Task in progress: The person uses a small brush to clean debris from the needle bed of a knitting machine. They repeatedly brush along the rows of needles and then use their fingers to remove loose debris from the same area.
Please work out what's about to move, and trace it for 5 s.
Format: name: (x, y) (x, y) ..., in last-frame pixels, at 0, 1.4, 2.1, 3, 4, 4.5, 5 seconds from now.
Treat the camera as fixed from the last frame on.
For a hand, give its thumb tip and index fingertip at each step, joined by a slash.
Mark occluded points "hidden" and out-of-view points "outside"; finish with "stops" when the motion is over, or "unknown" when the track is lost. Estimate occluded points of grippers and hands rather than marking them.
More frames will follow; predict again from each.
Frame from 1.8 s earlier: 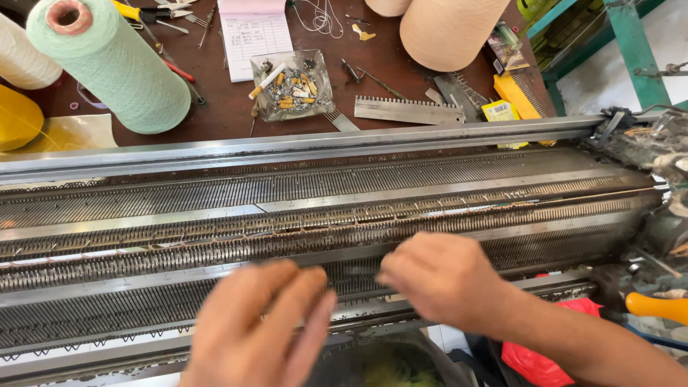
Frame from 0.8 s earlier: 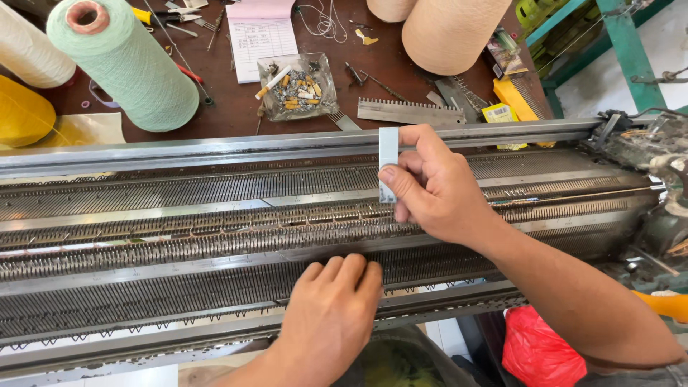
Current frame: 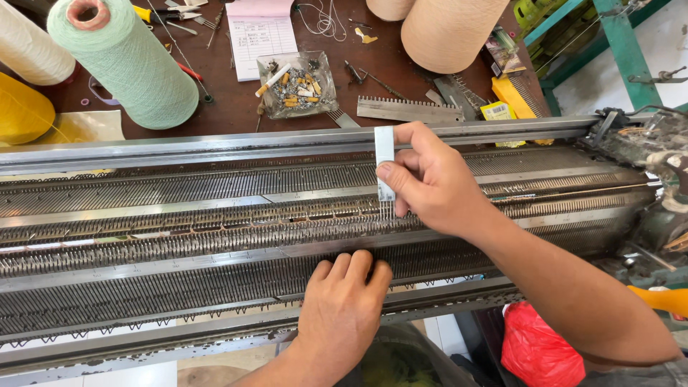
gray-blue pronged comb tool: (385, 171) (417, 159) hidden (433, 162) (392, 163) (393, 169) (386, 170)
left hand: (364, 277)/(373, 282) (397, 281)/(380, 276) (380, 294)/(363, 278) (364, 165)/(343, 143) (370, 162)/(367, 168) (371, 167)/(370, 174) (368, 167)/(370, 175)
right hand: (382, 166)/(382, 147) (413, 159)/(419, 135) (399, 228)/(391, 209) (430, 162)/(437, 147) (388, 161)/(389, 147) (393, 160)/(393, 145) (381, 166)/(377, 155)

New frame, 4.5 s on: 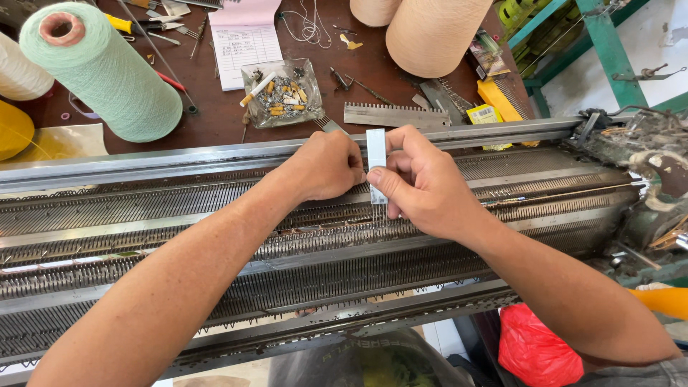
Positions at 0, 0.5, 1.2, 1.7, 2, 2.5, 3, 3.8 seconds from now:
right hand: (376, 165)/(377, 150) (366, 171)/(363, 160) (367, 170)/(363, 159) (366, 170)/(362, 160) (364, 171)/(360, 161) (365, 172)/(358, 160) (364, 171)/(358, 159) (394, 280)/(380, 269)

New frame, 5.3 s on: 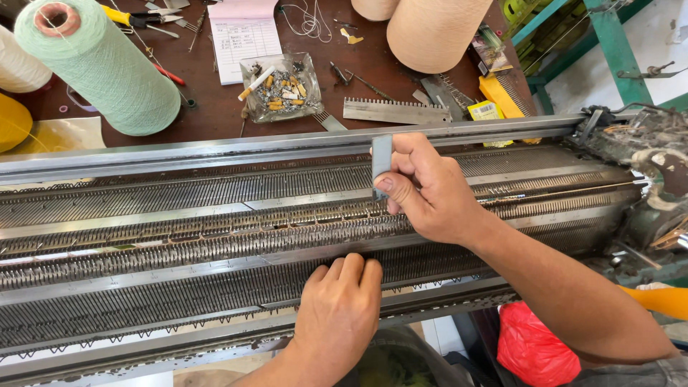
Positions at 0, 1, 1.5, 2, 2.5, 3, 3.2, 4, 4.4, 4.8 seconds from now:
gray-blue pronged comb tool: (382, 172) (371, 176) (373, 176) (360, 181) (340, 175) (363, 172) (363, 172) (376, 160) (374, 163) (373, 165)
right hand: (382, 177)/(381, 160) (375, 183)/(368, 156) (377, 183)/(371, 157) (367, 189)/(352, 155) (339, 174)/(322, 146) (362, 166)/(342, 151) (361, 165)/(341, 148) (377, 160)/(366, 136) (377, 164)/(366, 138) (376, 166)/(364, 140)

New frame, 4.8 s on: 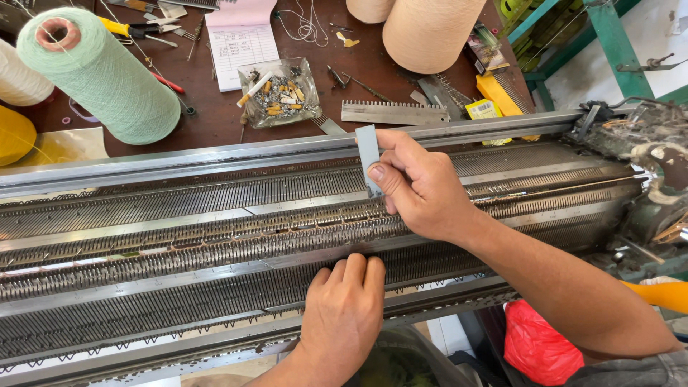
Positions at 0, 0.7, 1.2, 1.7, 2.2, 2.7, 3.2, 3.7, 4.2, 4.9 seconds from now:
gray-blue pronged comb tool: (372, 168) (359, 173) (366, 169) (369, 169) (397, 174) (417, 254) (411, 261) (408, 255) stops
left hand: (359, 276)/(369, 290) (357, 275)/(368, 290) (363, 282)/(371, 293) (360, 279)/(370, 291) (369, 270)/(371, 292) (388, 278)/(373, 297) (368, 278)/(375, 287) (368, 274)/(376, 281) (366, 274)/(376, 286) (369, 268)/(377, 285)
right hand: (375, 169)/(362, 143) (359, 166)/(337, 156) (362, 161)/(345, 151) (368, 166)/(352, 144) (400, 174)/(391, 146) (419, 256)/(407, 243) (423, 271)/(399, 255) (411, 261)/(389, 246) (413, 256)/(392, 246) (408, 265)/(394, 251)

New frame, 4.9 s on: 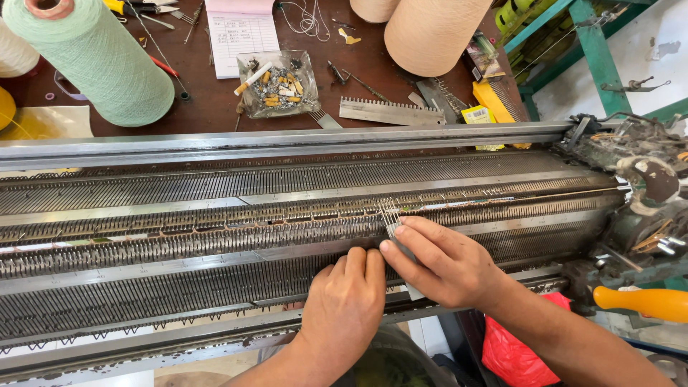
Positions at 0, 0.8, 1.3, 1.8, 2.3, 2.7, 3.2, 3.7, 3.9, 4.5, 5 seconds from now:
gray-blue pronged comb tool: (402, 248) (397, 167) (399, 142) (378, 169) (380, 169) (385, 170) (381, 170) (382, 170) (384, 171) (379, 171) (378, 166)
left hand: (363, 263)/(371, 281) (368, 271)/(362, 283) (355, 166)/(355, 162) (362, 169)/(363, 174) (355, 159)/(355, 168) (331, 163)/(327, 158) (367, 291)/(361, 277) (366, 286)/(353, 278) (362, 292)/(348, 278) (380, 294)/(368, 275) (358, 270)/(364, 287)
right hand: (404, 261)/(390, 246) (391, 168)/(392, 153) (396, 145)/(386, 129) (375, 166)/(365, 160) (376, 166)/(366, 157) (380, 166)/(369, 155) (376, 168)/(369, 159) (378, 168)/(371, 159) (379, 168)/(371, 159) (374, 167)/(368, 161) (376, 167)/(368, 156)

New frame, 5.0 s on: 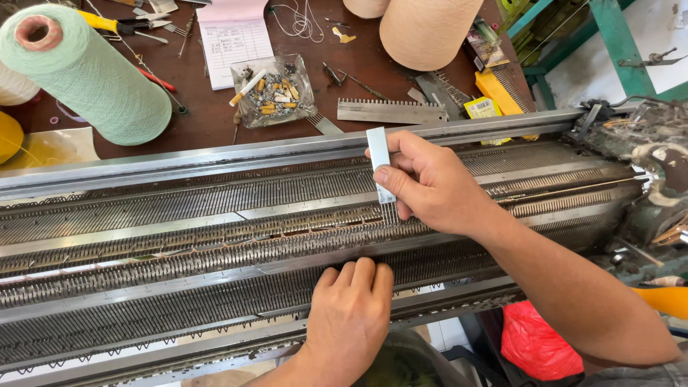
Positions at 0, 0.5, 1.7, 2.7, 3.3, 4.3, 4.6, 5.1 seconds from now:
gray-blue pronged comb tool: (383, 173) (383, 173) (428, 163) (441, 176) (407, 169) (398, 173) (398, 171) (409, 181)
left hand: (368, 278)/(375, 295) (363, 286)/(375, 294) (387, 282)/(386, 280) (383, 284)/(388, 290) (376, 286)/(384, 295) (377, 278)/(386, 281) (373, 276)/(386, 280) (377, 281)/(388, 282)
right hand: (380, 174)/(372, 163) (378, 175)/(372, 162) (419, 173)/(425, 161) (434, 184)/(443, 170) (402, 170)/(403, 154) (392, 169)/(389, 156) (392, 169)/(391, 155) (409, 182)/(402, 160)

